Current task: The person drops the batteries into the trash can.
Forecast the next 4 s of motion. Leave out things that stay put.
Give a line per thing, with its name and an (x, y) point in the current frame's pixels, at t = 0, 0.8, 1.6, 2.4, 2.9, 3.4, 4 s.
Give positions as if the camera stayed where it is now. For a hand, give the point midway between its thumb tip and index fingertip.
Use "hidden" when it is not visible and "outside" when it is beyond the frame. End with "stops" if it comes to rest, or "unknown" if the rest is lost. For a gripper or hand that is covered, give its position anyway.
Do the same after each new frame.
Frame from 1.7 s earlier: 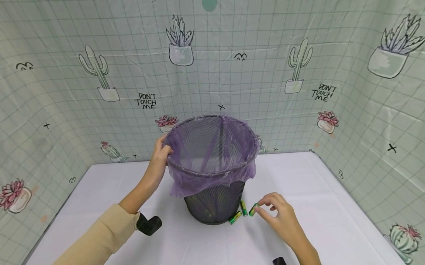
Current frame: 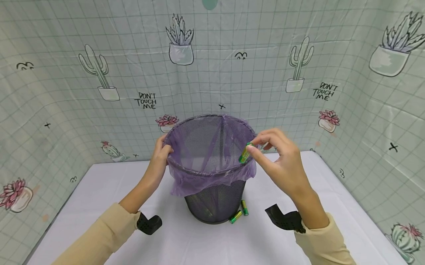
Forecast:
right hand: (252, 148) (249, 156) (255, 159) (263, 180) (255, 193) (249, 205) (249, 210)

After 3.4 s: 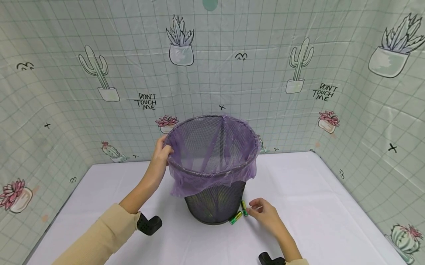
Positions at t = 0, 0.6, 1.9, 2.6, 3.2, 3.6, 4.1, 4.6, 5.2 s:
green and yellow battery: (244, 208) (244, 208) (244, 208) (245, 207) (247, 202) (248, 199) (249, 191) (254, 179) (252, 164)
right hand: (249, 206) (249, 211) (247, 214) (249, 214) (255, 206) (253, 196) (254, 187) (261, 174) (260, 157)

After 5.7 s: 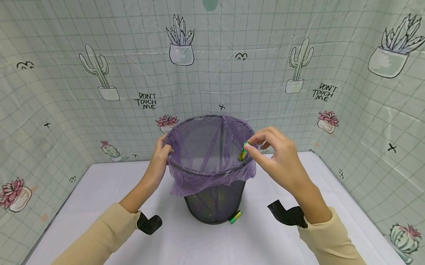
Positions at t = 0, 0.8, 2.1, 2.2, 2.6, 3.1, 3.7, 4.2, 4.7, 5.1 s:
right hand: (250, 148) (251, 153) (247, 200) (246, 201) (244, 207) (242, 214) (240, 214) (241, 217) (242, 220) (245, 218)

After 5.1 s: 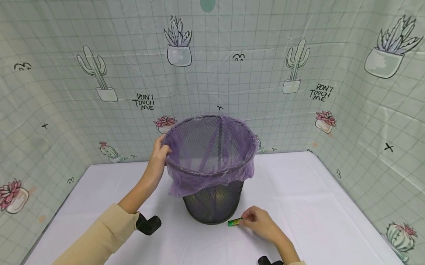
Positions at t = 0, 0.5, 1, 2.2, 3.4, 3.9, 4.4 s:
green and yellow battery: (235, 222) (243, 210) (246, 192) (247, 157) (239, 156) hidden hidden
right hand: (243, 218) (245, 205) (252, 187) (252, 151) (240, 158) (241, 159) (243, 160)

